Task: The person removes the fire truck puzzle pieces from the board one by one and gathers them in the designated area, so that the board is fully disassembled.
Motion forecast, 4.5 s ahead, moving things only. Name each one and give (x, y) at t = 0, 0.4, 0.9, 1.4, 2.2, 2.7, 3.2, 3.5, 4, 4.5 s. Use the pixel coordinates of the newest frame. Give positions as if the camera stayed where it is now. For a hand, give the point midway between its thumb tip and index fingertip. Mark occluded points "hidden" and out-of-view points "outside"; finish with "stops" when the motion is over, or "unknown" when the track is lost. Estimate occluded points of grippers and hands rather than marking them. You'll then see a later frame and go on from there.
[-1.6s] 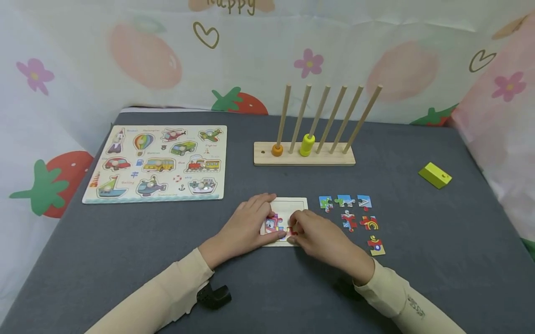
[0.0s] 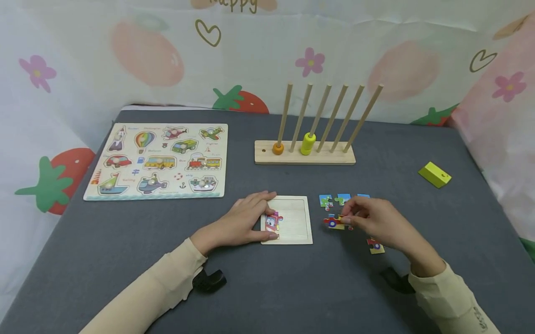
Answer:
red jigsaw piece with wheel: (334, 222) (352, 243) (353, 243) (355, 246) stops
red and blue truck cab jigsaw piece: (273, 220) (273, 220) (273, 220) (273, 220) (273, 220) (272, 219) (272, 219) (272, 220) (316, 213) (330, 222)
left hand: (270, 224) (269, 224) (270, 223) (270, 224) (272, 212) stops
right hand: (333, 217) (350, 232) (348, 240) (349, 243) (282, 215) (273, 211) (273, 210) (272, 210) (309, 203) (325, 213)

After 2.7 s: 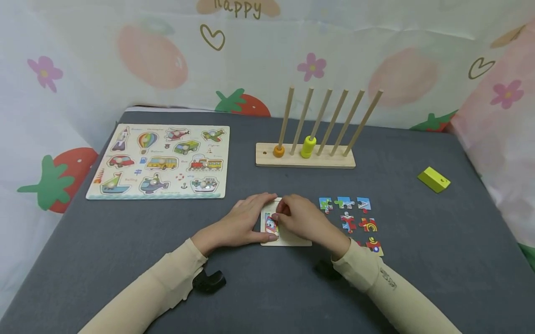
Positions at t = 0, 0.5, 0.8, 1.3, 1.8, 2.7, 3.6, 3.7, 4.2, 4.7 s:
red and blue truck cab jigsaw piece: (272, 221) (272, 221) (273, 221) (316, 215) (330, 225) stops
red and tan corner jigsaw piece: (271, 232) (271, 232) (271, 232) (271, 232) (271, 232) (271, 232) (272, 232) (272, 231) (306, 222) (335, 247)
left hand: (273, 212) (273, 212) (273, 213) (273, 214) (274, 214) (274, 215) (271, 221) stops
right hand: (273, 213) (273, 211) (272, 211) (309, 205) (324, 215) (310, 225) (272, 228) (272, 227) (306, 216) (332, 237)

